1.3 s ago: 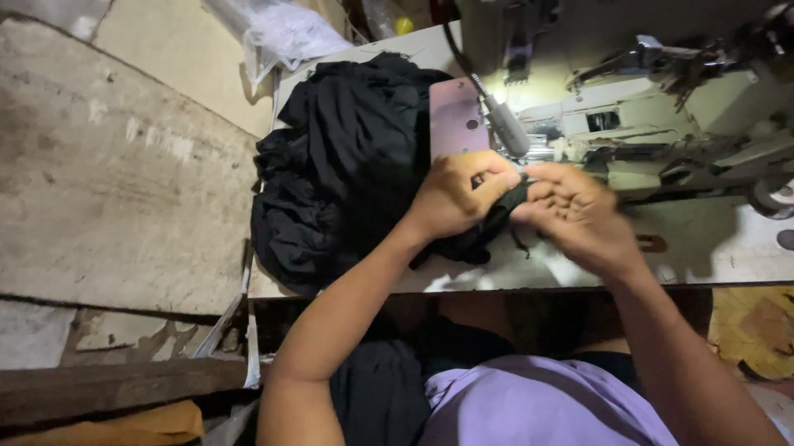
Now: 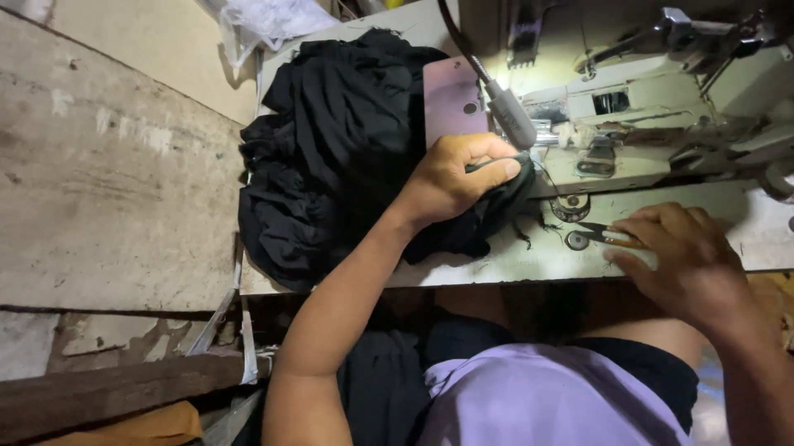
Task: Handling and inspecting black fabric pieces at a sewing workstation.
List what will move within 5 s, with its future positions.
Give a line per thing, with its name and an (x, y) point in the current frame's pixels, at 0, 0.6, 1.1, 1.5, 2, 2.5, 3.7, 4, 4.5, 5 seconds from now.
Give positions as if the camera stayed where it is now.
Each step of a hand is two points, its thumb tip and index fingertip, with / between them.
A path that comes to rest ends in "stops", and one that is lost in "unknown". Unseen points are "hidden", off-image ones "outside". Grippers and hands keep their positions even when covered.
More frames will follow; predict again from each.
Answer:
orange-handled thread snips: (613, 235) (607, 221) (542, 178) (551, 169) (551, 167) (538, 176) (541, 177) (562, 184) (599, 228) (603, 223)
black fabric piece: (484, 217) (485, 212) (486, 213) (489, 211) (489, 212) (489, 212) (490, 212) (487, 212) (487, 217) (438, 232)
left hand: (513, 166)/(518, 168) (518, 159)/(503, 175) (515, 161)/(521, 158) (514, 161)/(520, 159) (514, 161)/(521, 160) (513, 161)/(520, 161) (514, 161)/(525, 157) (515, 162)/(524, 159) (514, 168)/(520, 168) (519, 277)/(547, 256)
right hand: (612, 251)/(619, 226) (622, 231)/(602, 222) (540, 181)/(533, 189) (548, 172)/(535, 189) (558, 169)/(538, 185) (549, 182)/(525, 200) (560, 182)/(536, 197) (569, 189)/(556, 203) (592, 220)/(599, 221) (519, 278)/(498, 243)

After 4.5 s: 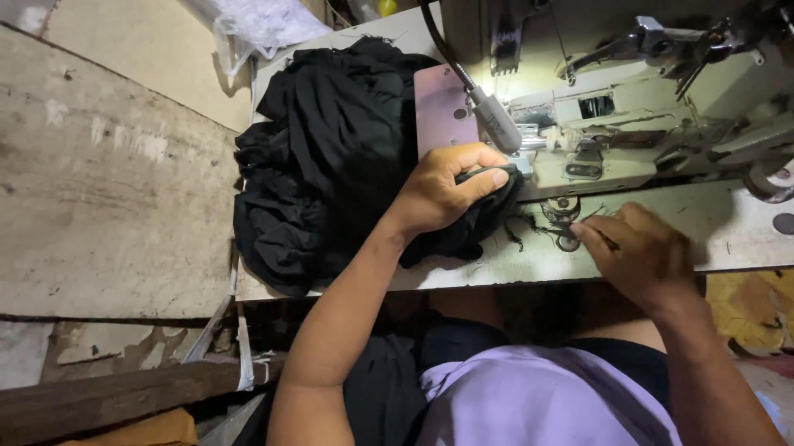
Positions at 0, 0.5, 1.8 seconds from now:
black fabric piece: (476, 223) (428, 239) outside
left hand: (501, 176)/(507, 175) (509, 282)/(535, 261) outside
right hand: (581, 224)/(589, 225) (508, 283)/(489, 249) (342, 397)/(336, 382)

